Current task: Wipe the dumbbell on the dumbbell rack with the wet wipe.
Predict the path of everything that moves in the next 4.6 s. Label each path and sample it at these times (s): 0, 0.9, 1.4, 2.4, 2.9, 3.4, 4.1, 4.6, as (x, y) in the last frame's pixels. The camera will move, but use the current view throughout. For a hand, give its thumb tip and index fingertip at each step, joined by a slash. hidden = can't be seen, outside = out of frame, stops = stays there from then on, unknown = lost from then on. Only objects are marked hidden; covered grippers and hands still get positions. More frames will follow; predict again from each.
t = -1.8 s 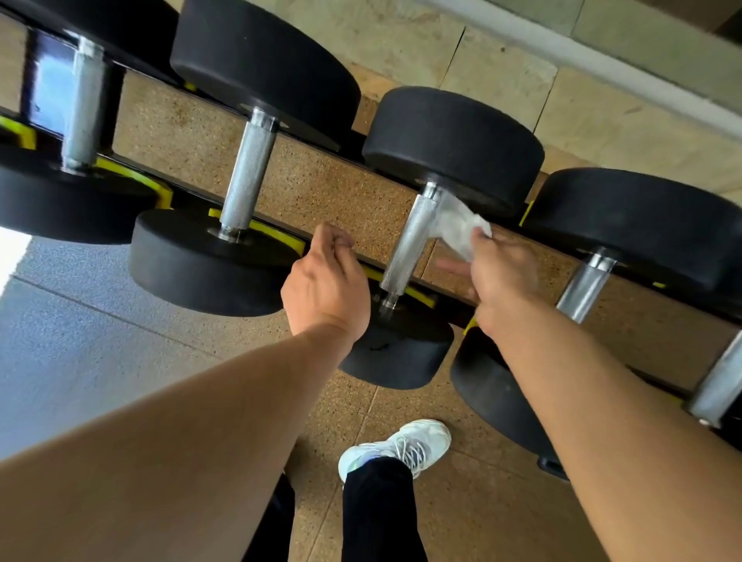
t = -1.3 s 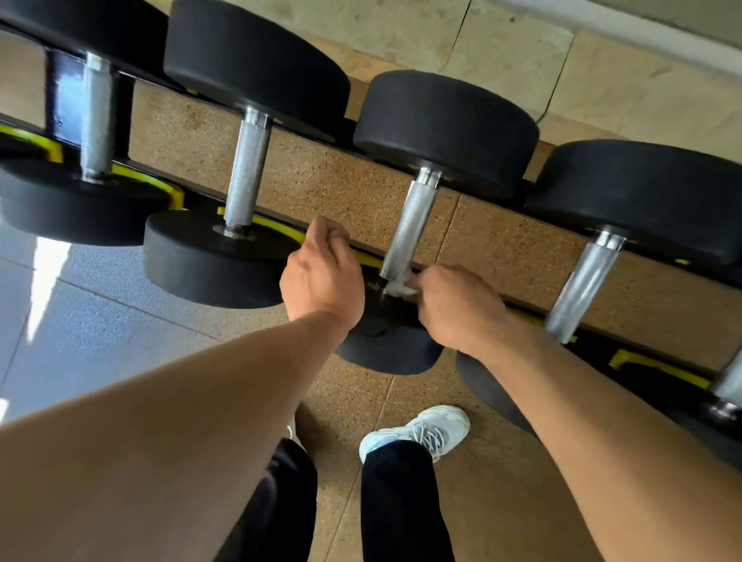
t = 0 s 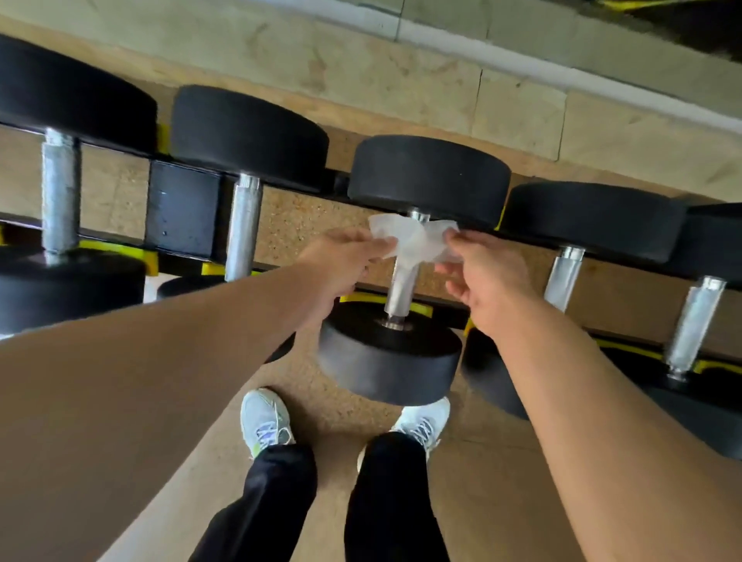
white wet wipe: (414, 238) (403, 225) (409, 227) (399, 322) (393, 319) (404, 326) (418, 326) (399, 325)
left hand: (396, 240)/(385, 251) (366, 266)/(360, 265) (353, 273)/(353, 271) (331, 275)/(340, 272) stops
right hand: (443, 231)/(448, 231) (403, 208)/(402, 232) (406, 213)/(417, 224) (404, 324)/(369, 319) (400, 321)/(381, 322) (404, 330)/(372, 332) (417, 321)/(411, 327) (407, 315)/(375, 315)

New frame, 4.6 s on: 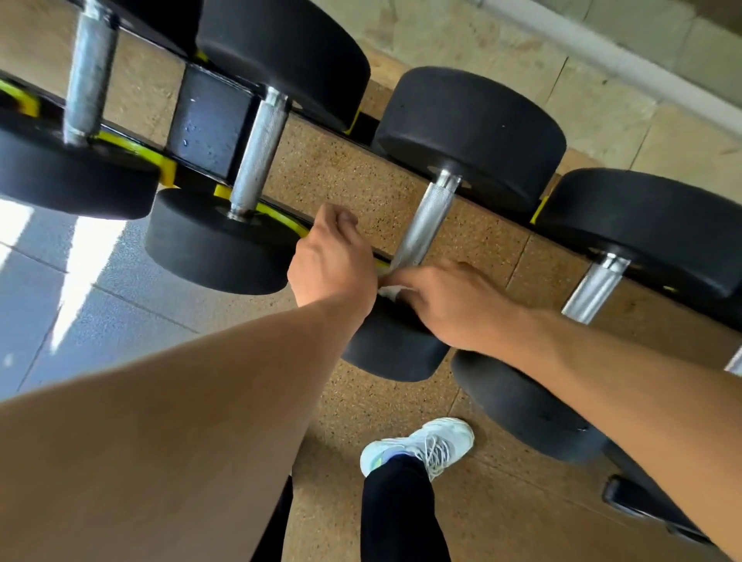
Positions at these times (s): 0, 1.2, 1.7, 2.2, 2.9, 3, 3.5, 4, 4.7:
white wet wipe: (394, 291) (434, 254) (422, 276) (419, 203) (421, 295) (456, 300) (469, 218) (424, 277) (189, 98)
left hand: (332, 213)/(350, 220) (336, 215)/(355, 221) (339, 213)/(357, 222) (338, 215)/(356, 222) (342, 212)/(358, 221) (340, 214)/(357, 222) (352, 220)/(371, 228) (352, 216)/(370, 230) (167, 92)/(162, 121)
right hand: (405, 282)/(371, 274) (440, 260)/(434, 237) (428, 267)/(419, 269) (438, 218)/(410, 206) (416, 296)/(404, 302) (458, 285)/(441, 287) (475, 210)/(470, 208) (429, 282)/(410, 280) (206, 93)/(225, 101)

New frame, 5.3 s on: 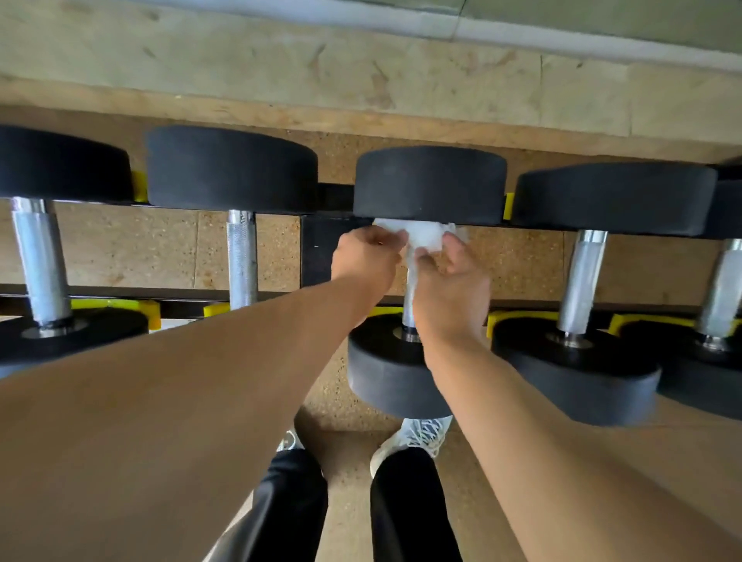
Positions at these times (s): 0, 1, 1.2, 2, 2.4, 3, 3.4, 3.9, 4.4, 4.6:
white wet wipe: (420, 234) (453, 258) (424, 247) (422, 290) (412, 280) (405, 261) (390, 253) (454, 333) (423, 347) (435, 302)
left hand: (402, 226)/(404, 241) (374, 290)/(375, 291) (376, 289)/(373, 289) (377, 281)/(385, 303) (368, 283)/(375, 294) (332, 308)/(340, 304) (334, 307)/(342, 302) (337, 306)/(346, 303) stops
right hand: (425, 243)/(440, 231) (444, 265)/(444, 237) (421, 256)/(418, 238) (414, 284)/(417, 277) (417, 274)/(407, 264) (418, 280)/(393, 276) (412, 267)/(386, 247) (461, 336)/(439, 340) (429, 344)/(416, 351) (441, 287)/(425, 282)

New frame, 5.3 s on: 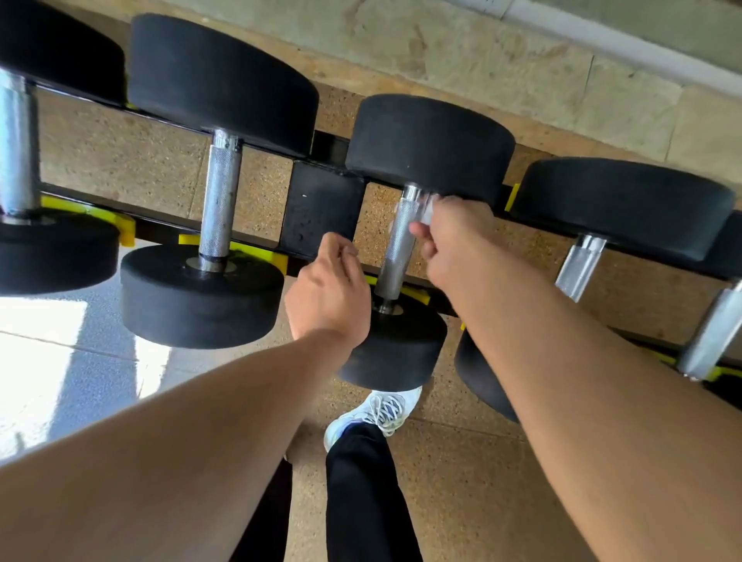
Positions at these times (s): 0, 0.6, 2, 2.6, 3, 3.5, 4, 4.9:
white wet wipe: (427, 210) (443, 218) (387, 231) (361, 184) (377, 305) (425, 208) (439, 257) (385, 259)
left hand: (338, 245)/(350, 254) (336, 251)/(350, 256) (319, 246)/(334, 257) (322, 246)/(337, 256) (338, 242)/(343, 253) (338, 244)/(349, 251) (334, 253)/(348, 253) (338, 244)/(351, 251)
right hand: (439, 208)/(430, 208) (446, 221)/(445, 211) (410, 220)/(386, 200) (412, 218)/(380, 196) (384, 310)/(378, 320) (427, 214)/(430, 192) (458, 243)/(431, 249) (395, 249)/(391, 245)

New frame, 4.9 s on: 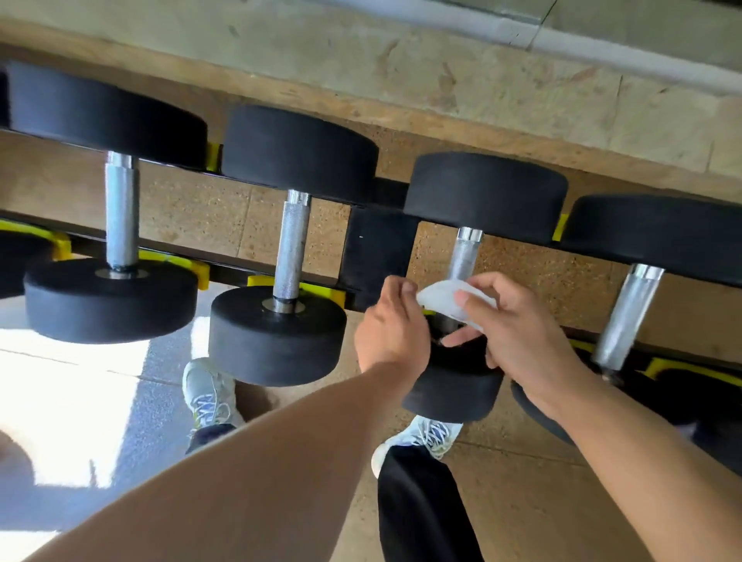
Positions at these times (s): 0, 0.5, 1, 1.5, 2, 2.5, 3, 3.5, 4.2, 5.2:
white wet wipe: (451, 299) (277, 239) (290, 204) (293, 202) (312, 217) (263, 254) (274, 227) (276, 311) (345, 230) (285, 309)
left hand: (401, 284)/(411, 288) (260, 228)/(255, 254) (282, 195)/(283, 201) (245, 248)/(242, 258) (232, 253)/(238, 259) (223, 251)/(233, 255) (222, 253)/(234, 254) (220, 255)/(232, 256) stops
right hand: (461, 290)/(455, 285) (297, 233)/(318, 234) (297, 207)/(307, 209) (296, 196)/(296, 206) (314, 220)/(295, 236) (270, 261)/(267, 263) (285, 230)/(270, 225) (281, 318)/(258, 322) (348, 222)/(341, 226) (303, 319)/(296, 330)

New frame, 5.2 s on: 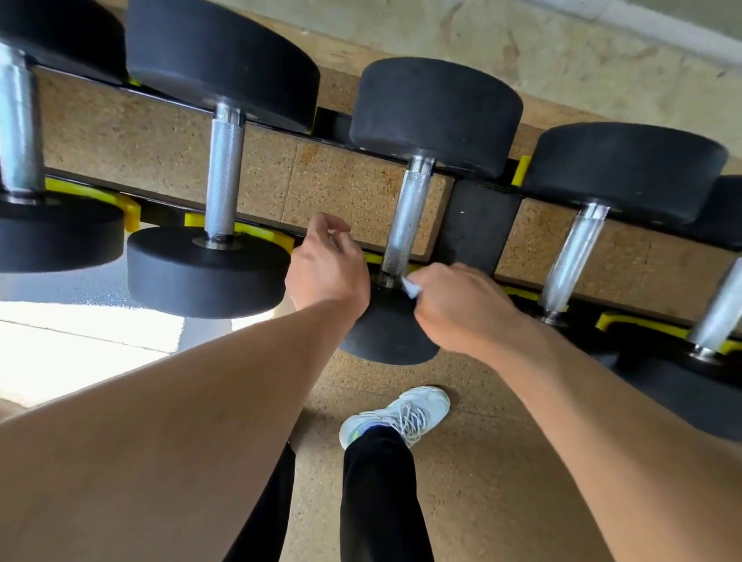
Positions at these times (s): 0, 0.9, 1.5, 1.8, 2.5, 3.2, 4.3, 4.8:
white wet wipe: (410, 286) (406, 180) (403, 220) (371, 224) (382, 225) (376, 235) (395, 233) (385, 252)
right hand: (431, 297)/(425, 308) (413, 206)/(396, 204) (423, 224)/(387, 201) (392, 209)/(384, 219) (395, 232)/(377, 239) (372, 228)/(394, 232) (390, 217)/(380, 216) (382, 275)/(387, 284)

